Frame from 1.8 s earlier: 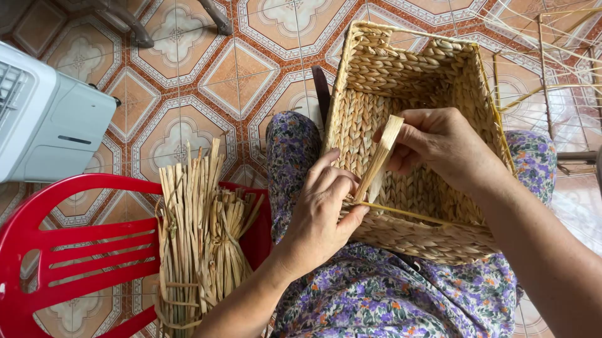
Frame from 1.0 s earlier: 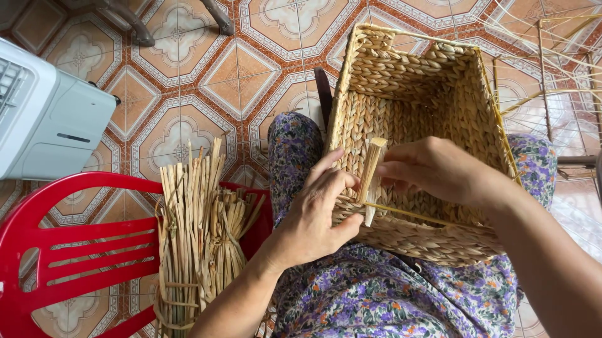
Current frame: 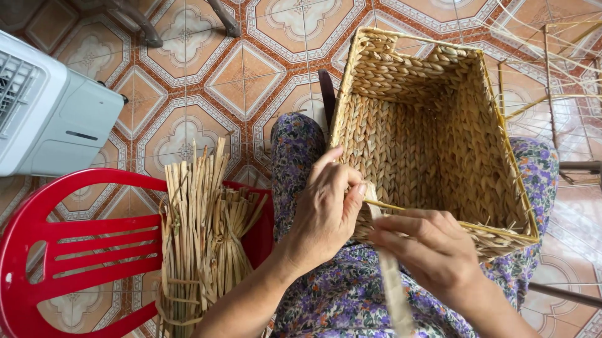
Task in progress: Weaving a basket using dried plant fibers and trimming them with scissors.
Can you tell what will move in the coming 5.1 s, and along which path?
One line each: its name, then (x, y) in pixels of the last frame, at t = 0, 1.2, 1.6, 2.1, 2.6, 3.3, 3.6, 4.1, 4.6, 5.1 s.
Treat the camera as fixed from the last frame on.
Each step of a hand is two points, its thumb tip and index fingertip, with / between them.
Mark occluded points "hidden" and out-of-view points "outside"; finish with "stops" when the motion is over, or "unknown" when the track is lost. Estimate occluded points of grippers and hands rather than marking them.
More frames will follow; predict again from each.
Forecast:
flat dried fiber strip: (388, 263) (395, 116) (392, 156) (380, 165) (376, 177) (380, 260) (379, 274) (485, 200) (407, 137) (397, 166)
left hand: (363, 184)/(355, 184) (370, 196)/(363, 192) (368, 204)/(360, 194) (366, 206)/(361, 188) (367, 211)/(364, 189) (370, 196)/(360, 187) (372, 203)/(370, 197) (367, 200)/(378, 199) (372, 208)/(369, 191) (370, 207)/(361, 193)
right hand: (388, 251)/(375, 234) (394, 108)/(383, 96) (406, 125)/(393, 131) (385, 137)/(373, 147) (374, 171)/(368, 181) (414, 320)/(421, 321) (400, 253)/(380, 234) (442, 220)/(432, 217) (413, 142)/(398, 122) (410, 142)/(395, 139)

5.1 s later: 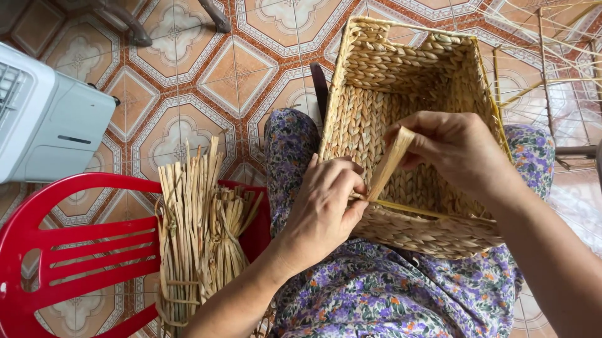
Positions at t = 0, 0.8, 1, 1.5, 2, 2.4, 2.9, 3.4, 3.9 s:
flat dried fiber strip: (391, 162) (382, 175) (385, 173) (386, 246) (444, 258) (446, 154) (334, 175) (442, 249) (437, 181)
left hand: (366, 204)/(356, 191) (377, 203)/(363, 189) (373, 194)/(364, 194) (375, 196)/(365, 191) (371, 204)/(376, 199) (387, 211)/(388, 196) (382, 208)/(387, 203) (384, 217)/(389, 203) (406, 200)/(397, 193)
right hand: (404, 137)/(389, 135) (384, 181)/(388, 177) (410, 206)/(413, 187) (425, 301)/(428, 296) (540, 326)/(539, 324) (498, 108)/(506, 106) (404, 252)/(411, 206) (465, 264)/(453, 266) (423, 251)/(431, 219)

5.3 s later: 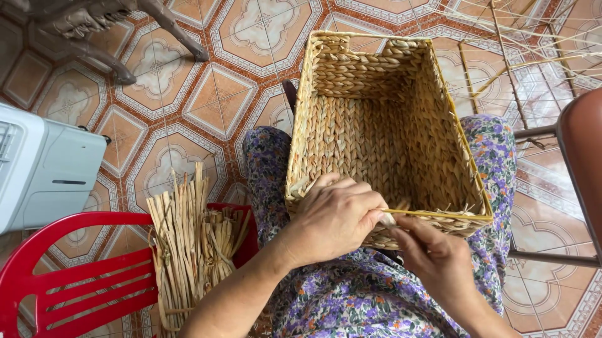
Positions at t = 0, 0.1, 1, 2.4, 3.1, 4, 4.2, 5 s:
flat dried fiber strip: (388, 220) (395, 225) (403, 206) (411, 223) (410, 224) (406, 229) (405, 230) (431, 195)
left hand: (383, 214)/(376, 215) (381, 217)/(382, 204) (395, 214)/(383, 213) (406, 216)/(394, 223) (407, 226)/(400, 212) (401, 212)/(402, 207) (403, 217)/(414, 198) (425, 210)/(414, 206)
right hand: (396, 239)/(394, 223) (409, 238)/(403, 241) (430, 241)/(424, 220) (411, 250)/(432, 226) (419, 239)/(428, 236) (460, 187)/(458, 173) (449, 227)/(452, 215) (458, 195)/(464, 182)

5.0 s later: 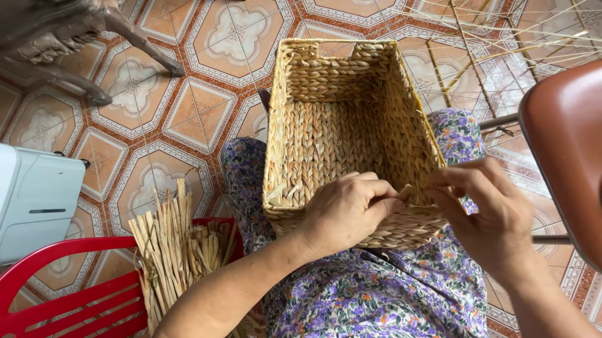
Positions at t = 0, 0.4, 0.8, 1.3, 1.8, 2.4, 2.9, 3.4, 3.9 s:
left hand: (401, 207)/(392, 204) (395, 205)/(388, 202) (389, 220)/(382, 212) (393, 231)/(385, 200) (397, 224)/(393, 197) (394, 216)/(389, 199) (397, 206)/(392, 197) (391, 223)/(389, 214) (391, 227)/(387, 209)
right hand: (429, 190)/(433, 177) (416, 209)/(400, 187) (408, 212)/(407, 194) (410, 216)/(410, 203) (400, 211)/(410, 203) (408, 222)/(414, 214) (403, 228)/(405, 214) (410, 230)/(419, 217) (396, 218)/(404, 210)

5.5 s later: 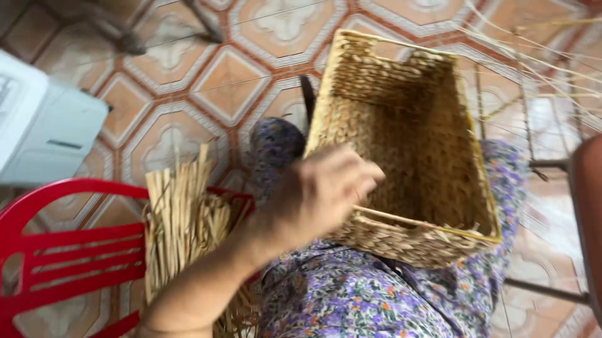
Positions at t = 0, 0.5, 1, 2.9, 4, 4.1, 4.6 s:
rectangular woven basket: (403, 150) (382, 157) (370, 154) (377, 142) (393, 144) (379, 143) (383, 155)
metal scissors: hidden hidden (474, 237) hidden hidden hidden outside
left hand: (373, 187)/(374, 179) (312, 186)/(297, 181) (301, 188)/(295, 181) (415, 226)/(420, 215) (205, 187)/(207, 180) (196, 196)/(196, 189) (222, 199)/(223, 192)

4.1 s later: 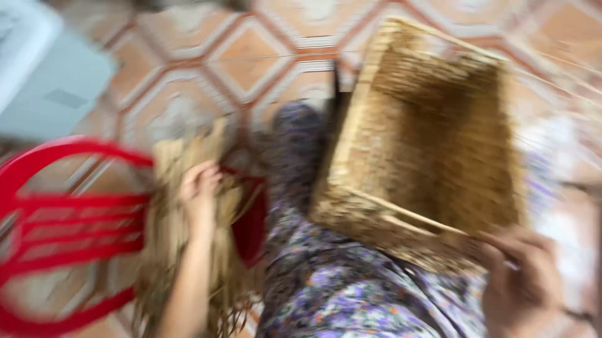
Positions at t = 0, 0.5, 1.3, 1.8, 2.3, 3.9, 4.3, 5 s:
rectangular woven basket: (428, 150) (445, 167) stops
long dried fiber strip: hidden outside outside outside outside outside (421, 300) outside
left hand: (210, 169)/(211, 162) (235, 177)/(236, 169) (250, 169)/(252, 161) (263, 173)/(265, 164) (468, 280)/(475, 261) (446, 239)/(465, 230) (399, 206)/(418, 198) (443, 269)/(444, 259)
right hand: (489, 246)/(495, 248) outside outside outside outside (522, 296)/(520, 281) outside outside

